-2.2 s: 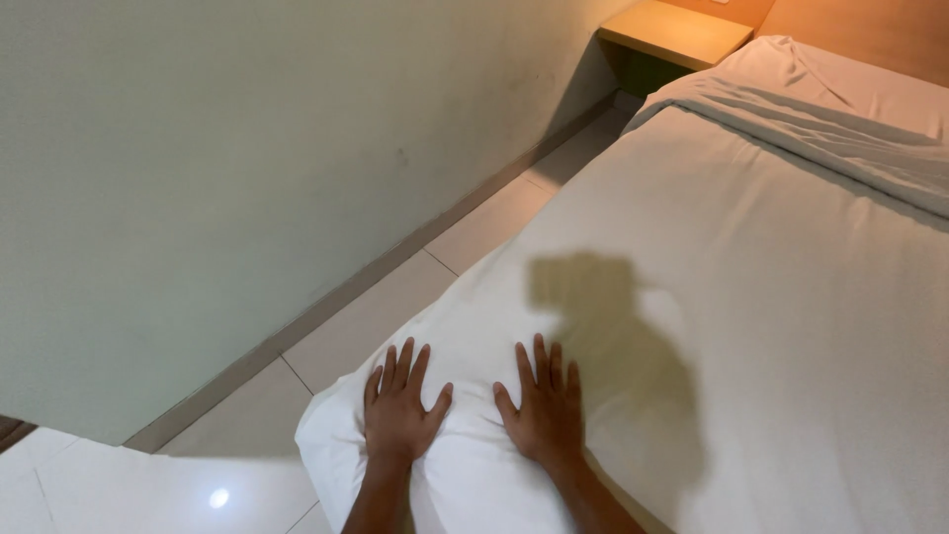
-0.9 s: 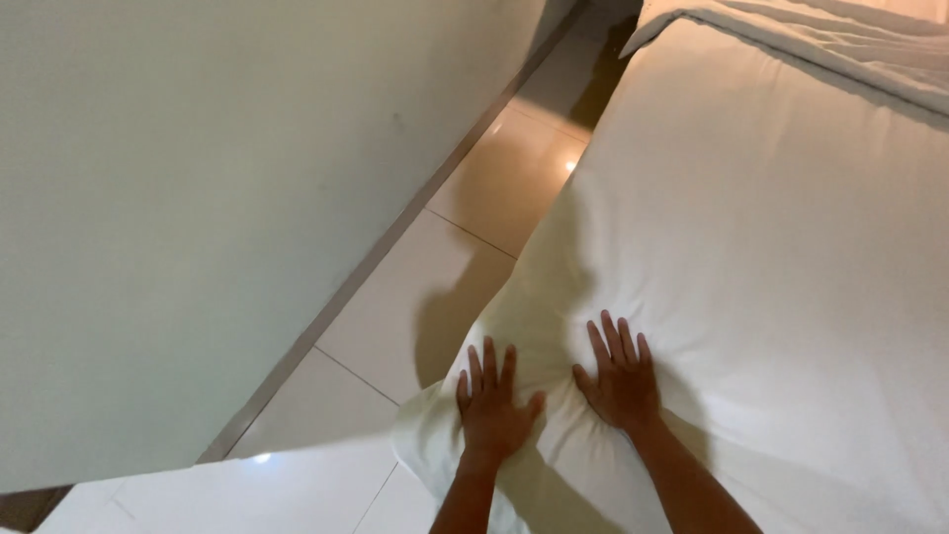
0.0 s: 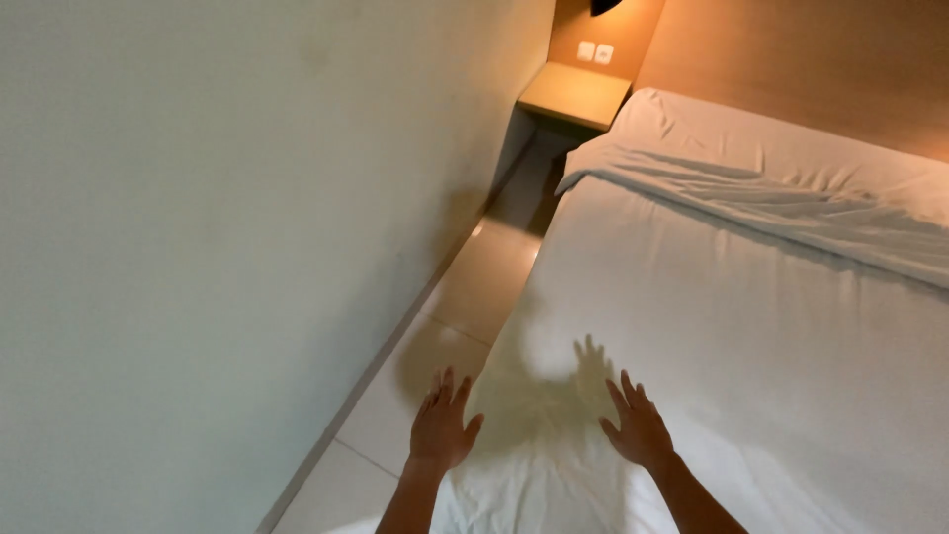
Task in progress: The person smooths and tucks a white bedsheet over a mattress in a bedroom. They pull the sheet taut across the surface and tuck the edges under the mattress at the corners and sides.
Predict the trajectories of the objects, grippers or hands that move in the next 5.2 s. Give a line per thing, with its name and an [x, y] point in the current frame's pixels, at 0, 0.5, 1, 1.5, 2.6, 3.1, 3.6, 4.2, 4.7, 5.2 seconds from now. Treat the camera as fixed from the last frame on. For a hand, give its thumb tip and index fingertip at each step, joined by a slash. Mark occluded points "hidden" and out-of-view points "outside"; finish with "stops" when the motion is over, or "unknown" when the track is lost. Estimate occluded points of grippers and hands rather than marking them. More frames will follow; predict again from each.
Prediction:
left hand: [480, 414]/[465, 374] [498, 379]/[487, 337] [499, 326]/[494, 286] [467, 257]/[469, 224] [518, 189]/[521, 156] [553, 162]/[561, 135] [573, 142]/[586, 120] [605, 122]/[621, 108] [631, 136]/[647, 129] [649, 166]/[670, 163]
right hand: [599, 419]/[609, 377] [631, 417]/[648, 376] [659, 392]/[685, 358] [620, 362]/[655, 338] [649, 295]/[682, 274] [664, 256]/[696, 237] [660, 229]/[693, 216] [671, 224]/[705, 218] [669, 233]/[700, 230] [662, 241]/[690, 234]

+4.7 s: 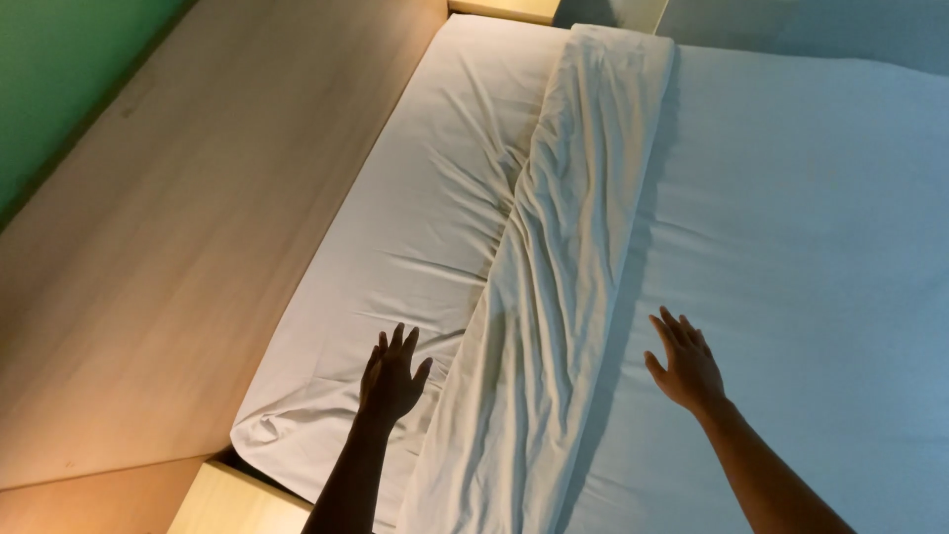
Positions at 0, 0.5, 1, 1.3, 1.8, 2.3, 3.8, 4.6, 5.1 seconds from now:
white top sheet with folded edge: [682, 267] [682, 267] [682, 267] [646, 291] [646, 299] [643, 316] [616, 344] [596, 316] [589, 315]
left hand: [429, 361]/[414, 328] [442, 327]/[445, 296] [478, 292]/[483, 260] [495, 285]/[518, 265] [493, 293]/[518, 273] [487, 330]/[512, 321] [494, 406]/[486, 379] [461, 410]/[435, 396] [457, 395]/[433, 382]
right hand: [647, 353]/[655, 313] [629, 357]/[630, 321] [626, 342]/[618, 294] [614, 316]/[593, 288] [628, 330]/[608, 297] [608, 373]/[582, 346] [506, 392]/[502, 362] [498, 383]/[485, 358] [490, 367]/[476, 343]

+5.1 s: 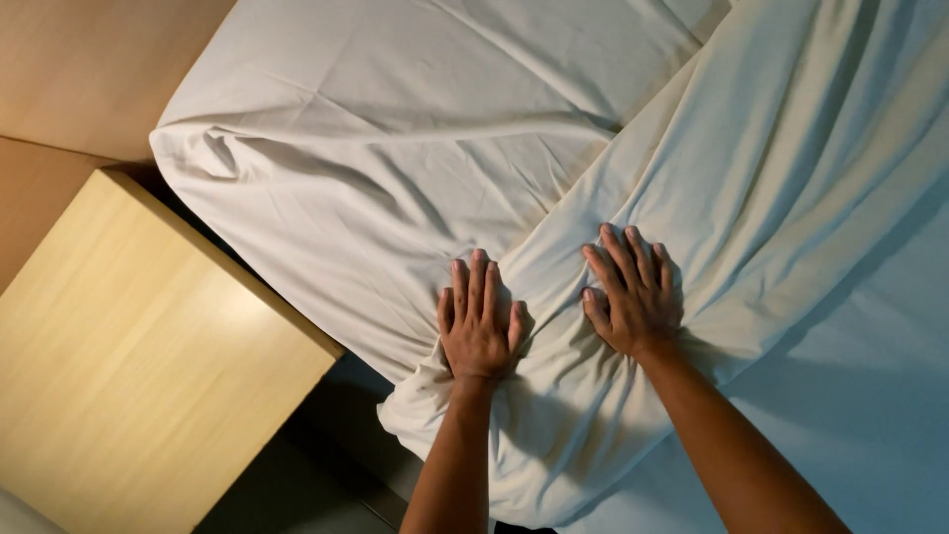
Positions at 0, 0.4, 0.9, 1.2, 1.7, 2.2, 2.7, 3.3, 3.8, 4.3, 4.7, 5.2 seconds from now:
white top sheet with folded edge: [734, 267] [696, 282] [673, 302] [643, 338] [623, 369] [631, 375] [635, 376] [669, 392] [713, 375] [784, 300] [811, 260] [848, 229]
left hand: [517, 305]/[490, 265] [511, 293]/[492, 255] [490, 321]/[473, 283] [436, 385]/[404, 355] [407, 390]/[380, 353] [390, 383]/[383, 374] [509, 450]/[474, 416] [484, 406]/[432, 385] [457, 398]/[447, 377] [556, 325]/[541, 282] [572, 262]/[567, 217] [566, 234]/[577, 198]
right hand: [587, 293]/[589, 247] [512, 360]/[518, 309] [504, 354]/[512, 303] [504, 358]/[512, 300] [501, 358]/[512, 301] [504, 357]/[516, 298] [499, 413]/[486, 363] [537, 427]/[542, 377] [521, 439]/[530, 386] [660, 317]/[688, 276] [658, 303]/[703, 264] [657, 292]/[708, 256]

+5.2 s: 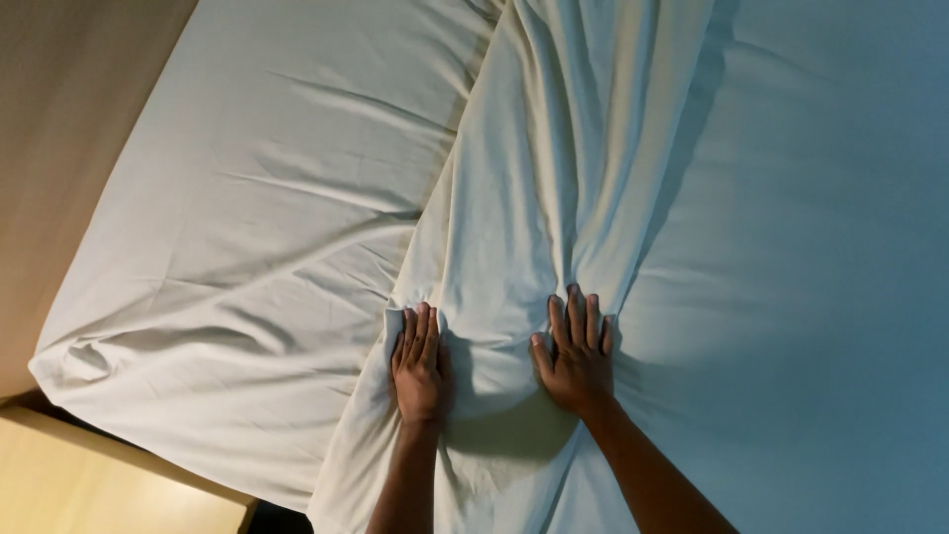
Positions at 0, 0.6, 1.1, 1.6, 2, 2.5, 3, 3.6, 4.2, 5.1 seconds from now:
white top sheet with folded edge: [630, 237] [611, 218] [601, 208] [603, 205] [613, 178] [624, 182] [635, 184] [641, 173] [647, 167] [648, 176]
left hand: [441, 337]/[433, 307] [432, 310]/[418, 274] [449, 215]/[436, 191] [416, 209]/[414, 186] [432, 171]/[428, 157] [444, 180]/[437, 166] [451, 183]/[437, 158] [473, 120]/[465, 95] [466, 132]/[462, 115] [466, 159]/[458, 156]
right hand: [536, 342]/[556, 297] [518, 322]/[548, 281] [508, 239]/[537, 204] [503, 215]/[505, 185] [554, 221]/[568, 191] [570, 227]/[593, 198] [570, 229]/[593, 201] [571, 236]/[594, 206] stops

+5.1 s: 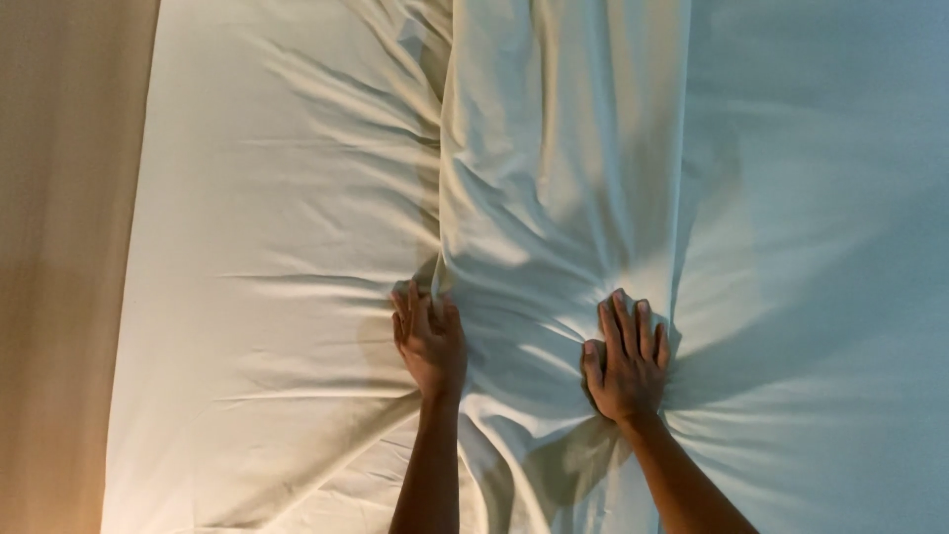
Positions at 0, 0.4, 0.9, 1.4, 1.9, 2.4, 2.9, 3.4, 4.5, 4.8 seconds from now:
white top sheet with folded edge: [652, 260] [651, 268] [639, 272] [635, 302] [624, 313] [617, 318] [624, 318] [627, 322] [599, 370] [610, 382]
left hand: [442, 302]/[434, 296] [436, 314]/[438, 306] [454, 404]/[434, 385] [448, 394]/[438, 376] [421, 399]/[421, 385] [398, 396]/[391, 389] [428, 365]/[429, 359] [442, 402]/[403, 384] [445, 491]/[435, 474] [443, 490]/[441, 478]
right hand: [592, 347]/[606, 304] [592, 348]/[608, 306] [583, 344]/[596, 297] [562, 387]/[570, 338] [565, 383]/[570, 337] [565, 384]/[570, 339] [564, 384]/[567, 339] [568, 384]/[572, 339] [483, 486]/[471, 438] [492, 482]/[480, 433]

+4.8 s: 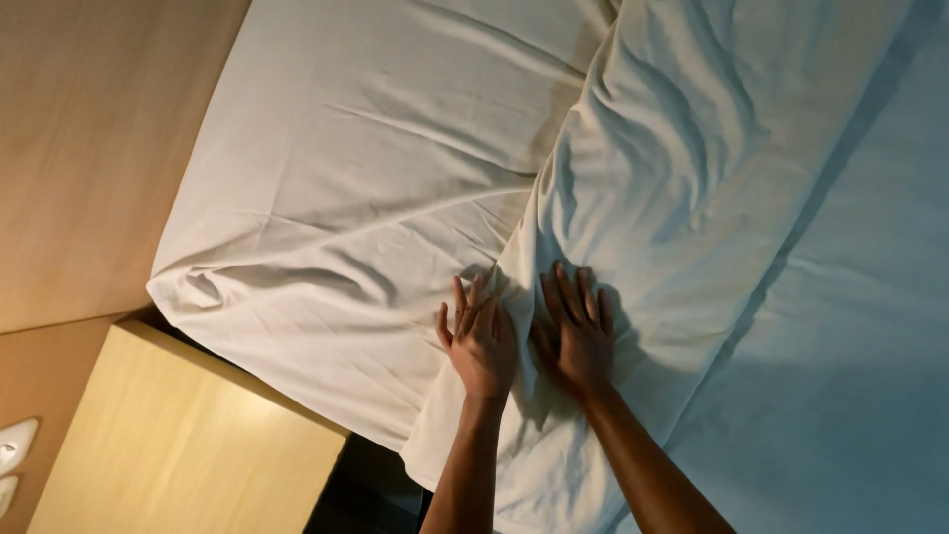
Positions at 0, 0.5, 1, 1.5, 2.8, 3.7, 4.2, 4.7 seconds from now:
white top sheet with folded edge: [712, 274] [713, 269] [682, 251] [678, 270] [612, 337] [619, 314] [608, 337] [590, 352]
left hand: [495, 305]/[497, 295] [480, 303]/[478, 298] [493, 346]/[482, 333] [488, 347]/[480, 340] [460, 415]/[445, 407] [449, 440]/[428, 430] [449, 440]/[439, 436] [433, 448]/[426, 451]
right hand: [536, 324]/[548, 275] [540, 331]/[530, 283] [526, 307]/[514, 269] [524, 321]/[506, 288] [467, 385]/[463, 380] [466, 418]/[438, 392] stops

